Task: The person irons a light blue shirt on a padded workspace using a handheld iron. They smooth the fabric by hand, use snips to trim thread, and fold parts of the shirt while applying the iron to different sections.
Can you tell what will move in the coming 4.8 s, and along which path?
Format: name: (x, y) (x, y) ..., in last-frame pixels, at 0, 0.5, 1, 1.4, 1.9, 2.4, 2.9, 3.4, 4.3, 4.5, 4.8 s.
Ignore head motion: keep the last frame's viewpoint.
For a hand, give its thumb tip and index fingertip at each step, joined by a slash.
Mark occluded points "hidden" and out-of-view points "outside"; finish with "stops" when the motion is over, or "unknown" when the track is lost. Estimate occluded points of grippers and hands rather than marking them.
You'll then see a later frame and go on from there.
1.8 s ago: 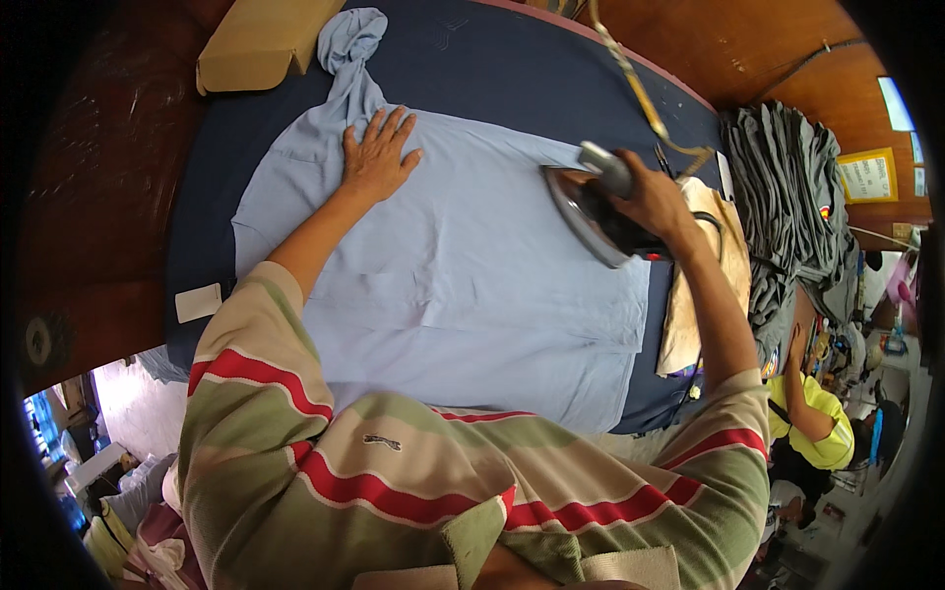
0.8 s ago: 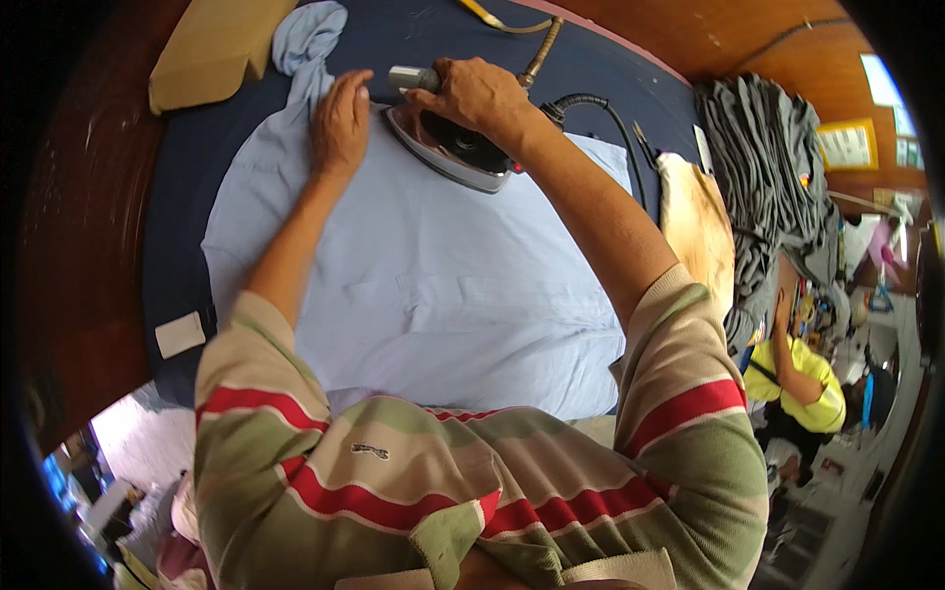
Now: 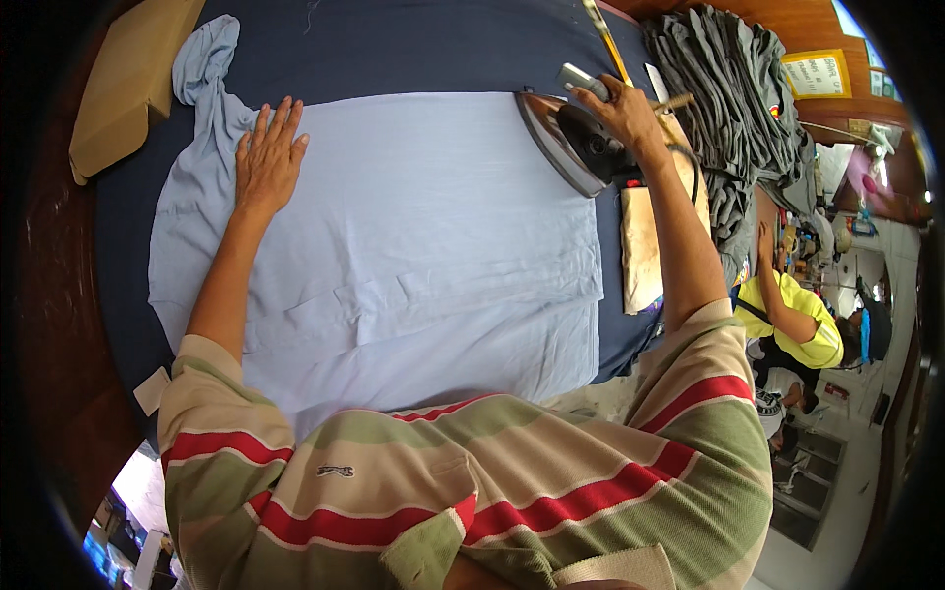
steam iron: (576, 142) (480, 117) (537, 238) (556, 228) (580, 140) (481, 214) (336, 164) (306, 223) (191, 250) (188, 264) (180, 277)
light blue shirt: (391, 251) (391, 251) (391, 251) (391, 251) (391, 251) (391, 251) (360, 266) (349, 264) (338, 278) (337, 280) (332, 293)
right hand: (578, 86)/(596, 89) (440, 70)/(467, 56) (538, 236)/(560, 208) (562, 228)/(580, 203) (572, 88)/(595, 85) (469, 197)/(491, 168) (265, 138)/(297, 101) (243, 199)/(283, 160) (135, 249)/(152, 204) (138, 271)/(151, 223) (129, 287)/(141, 247)

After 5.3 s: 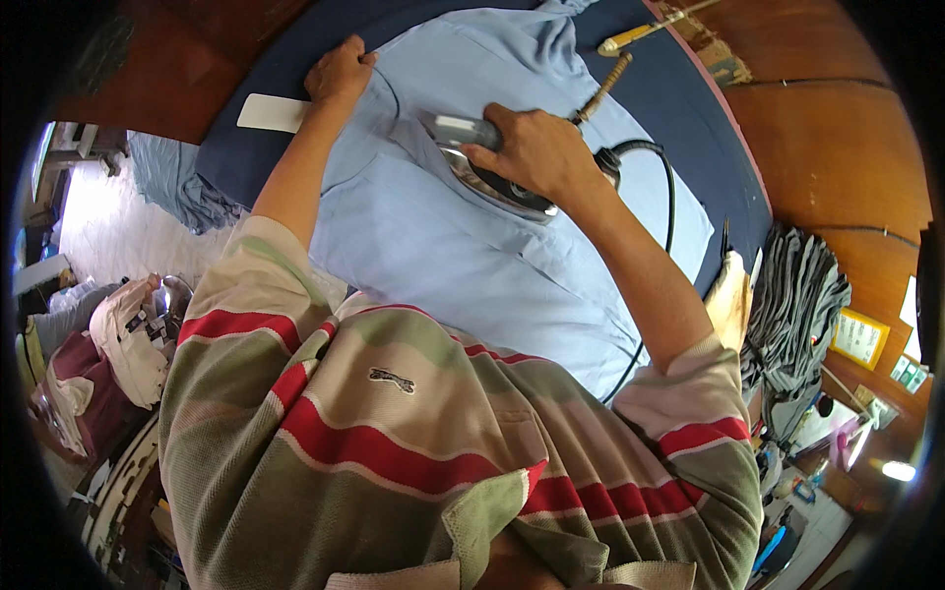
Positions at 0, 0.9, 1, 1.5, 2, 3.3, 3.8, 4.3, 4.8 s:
steam iron: (495, 174) (633, 265) (650, 287) (659, 299) (639, 219) (613, 259) (616, 152) (615, 124) (602, 143)
light blue shirt: (495, 229) (524, 238) (524, 238) (524, 238) (513, 224) (511, 226) (525, 218) (528, 210) (519, 195)
left hand: (374, 55)/(357, 56) (405, 90)/(408, 59) (403, 88)/(405, 57) (397, 94)/(400, 65) (358, 52)/(333, 33) (360, 37)/(351, 33) (456, 34)/(473, 19) (552, 37)/(551, 31) (533, 6)/outside
right hand: (464, 150)/(496, 129) (631, 276)/(638, 246) (652, 295)/(663, 270) (662, 307)/(673, 284) (644, 183)/(656, 180) (616, 272)/(628, 243) (613, 110)/(632, 102) (618, 75)/(635, 83) (601, 132)/(612, 108)

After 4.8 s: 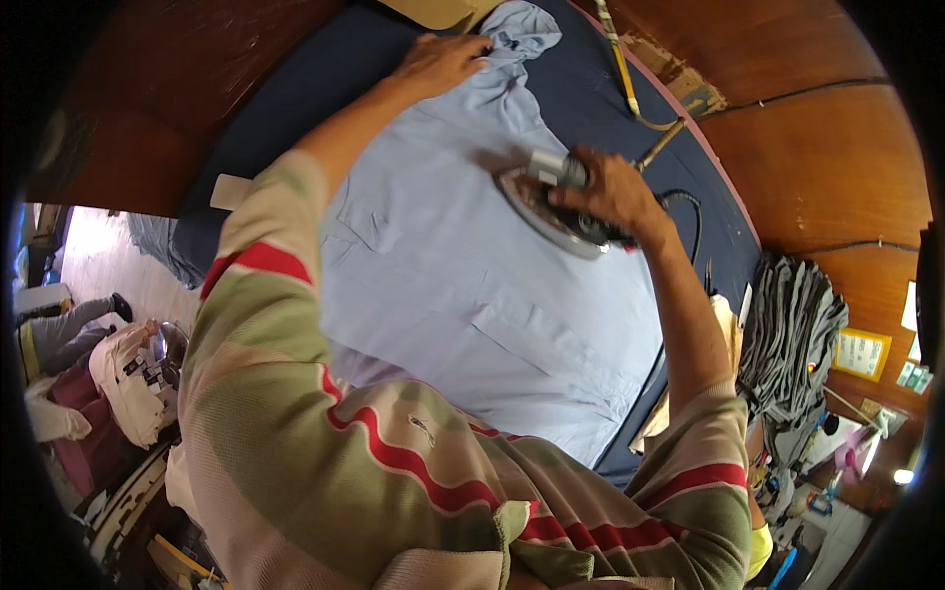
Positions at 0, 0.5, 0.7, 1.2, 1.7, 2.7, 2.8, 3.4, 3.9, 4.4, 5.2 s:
steam iron: (558, 206) (486, 230) (452, 194) (365, 167) (339, 203) (353, 170) (354, 153) (443, 179) (420, 204) (532, 276) (655, 343)
light blue shirt: (480, 265) (468, 290) (459, 283) (459, 283) (449, 286) (434, 279) (432, 281) (439, 280) (438, 303) (469, 311) (462, 300)
left hand: (484, 62)/(483, 50) (408, 73)/(400, 69) (371, 68)/(374, 46) (270, 249)/(263, 250) (259, 247)/(251, 245) (257, 250)/(250, 248) (256, 245)/(251, 248) (256, 239)/(249, 245) (267, 229)/(252, 221) (331, 196)/(324, 191) (330, 194)/(325, 190)
right hand: (554, 196)/(569, 166) (479, 210)/(502, 178) (428, 161)/(461, 139) (308, 134)/(348, 111) (306, 206)/(320, 158) (304, 150)/(331, 113) (306, 130)/(337, 96) (414, 155)/(440, 126) (376, 205)/(390, 160) (521, 293)/(526, 251) (658, 327)/(674, 311)

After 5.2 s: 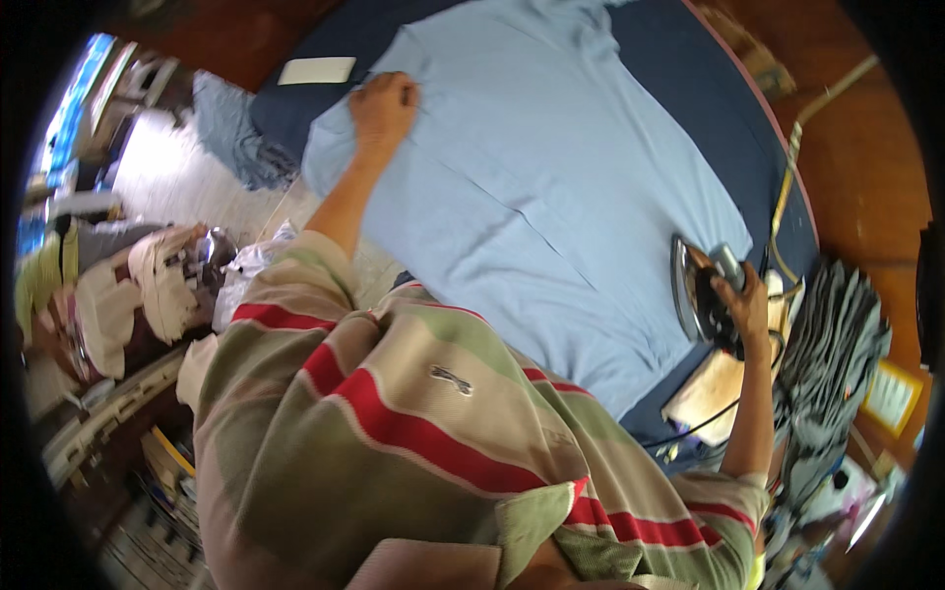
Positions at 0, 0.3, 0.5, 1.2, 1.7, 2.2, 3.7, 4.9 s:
steam iron: (709, 295) (649, 198) (518, 146) (365, 142) (348, 146) (347, 151) (368, 151) (486, 147)
light blue shirt: (524, 199) (513, 194) (511, 207) (500, 196) (483, 191) (478, 192) (422, 191) (422, 154)
left hand: (411, 88)/(406, 85) (332, 122)/(318, 108) (331, 132)/(321, 130) (320, 166)/(328, 172) (321, 175)/(342, 183) (322, 177)/(333, 178) (333, 119)/(326, 123) (427, 89)/(435, 81)
right hand: (714, 276)/(731, 267) (651, 179)/(671, 159) (518, 124)/(538, 91) (357, 130)/(369, 102) (336, 133)/(346, 96) (334, 143)/(343, 111) (343, 131)/(375, 106) (490, 113)/(507, 89)

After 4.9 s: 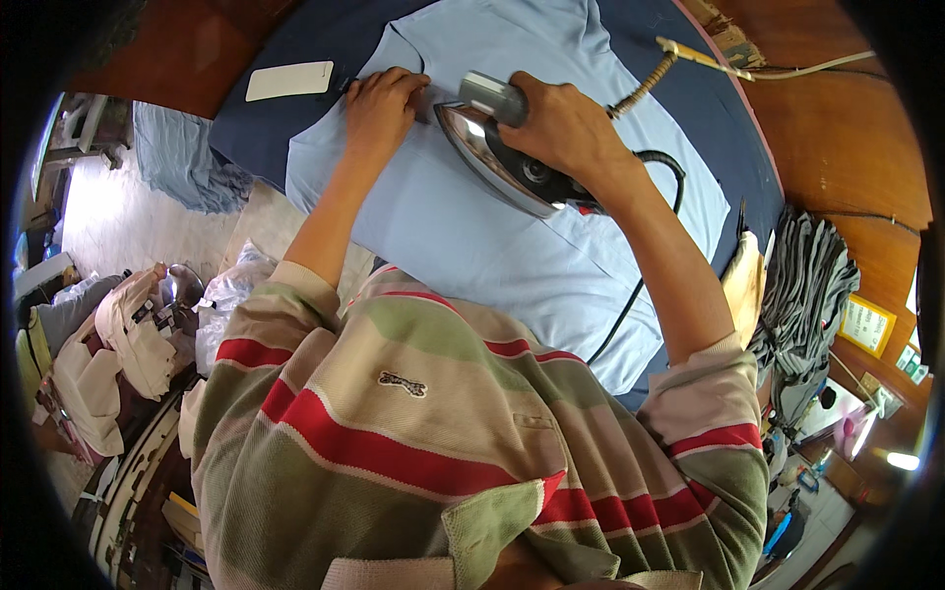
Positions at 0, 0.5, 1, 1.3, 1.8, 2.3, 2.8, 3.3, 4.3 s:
steam iron: (505, 156) (568, 117) (554, 85) (488, 98) (491, 105) (483, 103) (642, 162) (734, 320) hidden
light blue shirt: (517, 221) (517, 221) (499, 166) (505, 166) (509, 166) (507, 173) (515, 195) (515, 195) (538, 167)
left hand: (416, 90)/(423, 80) (505, 165)/(515, 151) (568, 213)/(571, 210) (565, 218)/(569, 212) (565, 219)/(569, 214) (564, 220)/(571, 213) (457, 136)/(468, 111) (416, 81)/(419, 42) outside
right hand: (510, 123)/(520, 93) (556, 72)/(573, 53) (554, 57)/(566, 22) (473, 88)/(485, 34) (478, 94)/(491, 57) (468, 95)/(475, 58) (659, 159)/(673, 136) (750, 303)/(767, 299) (756, 168)/(773, 168)

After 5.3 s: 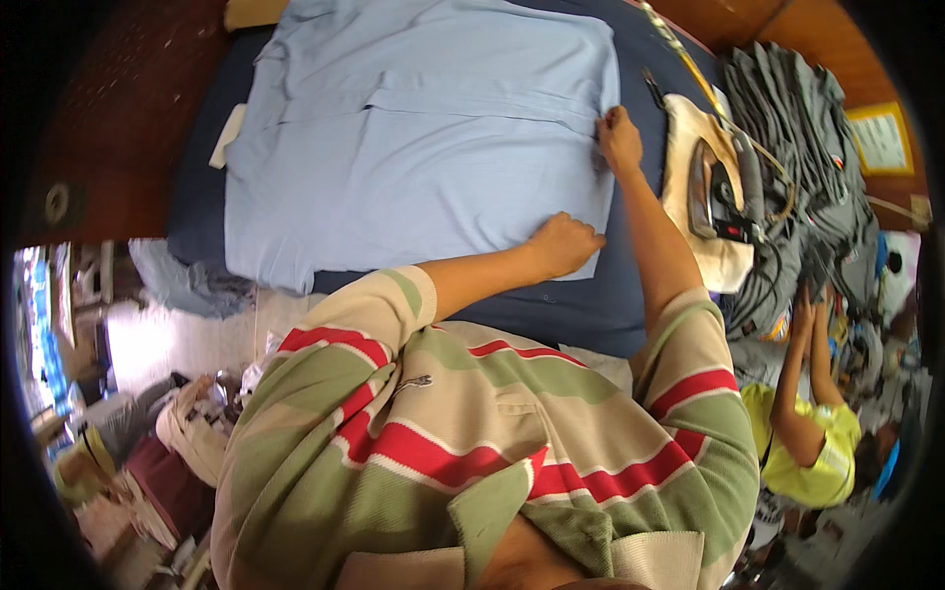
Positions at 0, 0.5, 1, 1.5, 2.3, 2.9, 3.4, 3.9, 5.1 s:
light blue shirt: (421, 133) (419, 137) (416, 145) (446, 146) (425, 146) (420, 160) (427, 163) (410, 137) (406, 139)
white hang tag: (227, 136) (227, 136) (231, 134) (214, 129) (208, 135) stops
left hand: (585, 252)/(591, 244) (625, 248)/(628, 240) (240, 163)/(229, 150) (227, 148)/(218, 135) (258, 100)/(256, 86) (241, 193)/(232, 196) (233, 204)/(228, 215) (242, 203)/(236, 216) (256, 189)/(252, 175)
right hand: (599, 119)/(608, 116) (613, 114)/(620, 107) (582, 125)/(590, 113) (604, 164)/(618, 152) (602, 167)/(616, 155) (563, 125)/(573, 100) (453, 93)/(462, 65) (271, 138)/(271, 126) (234, 158)/(234, 149)

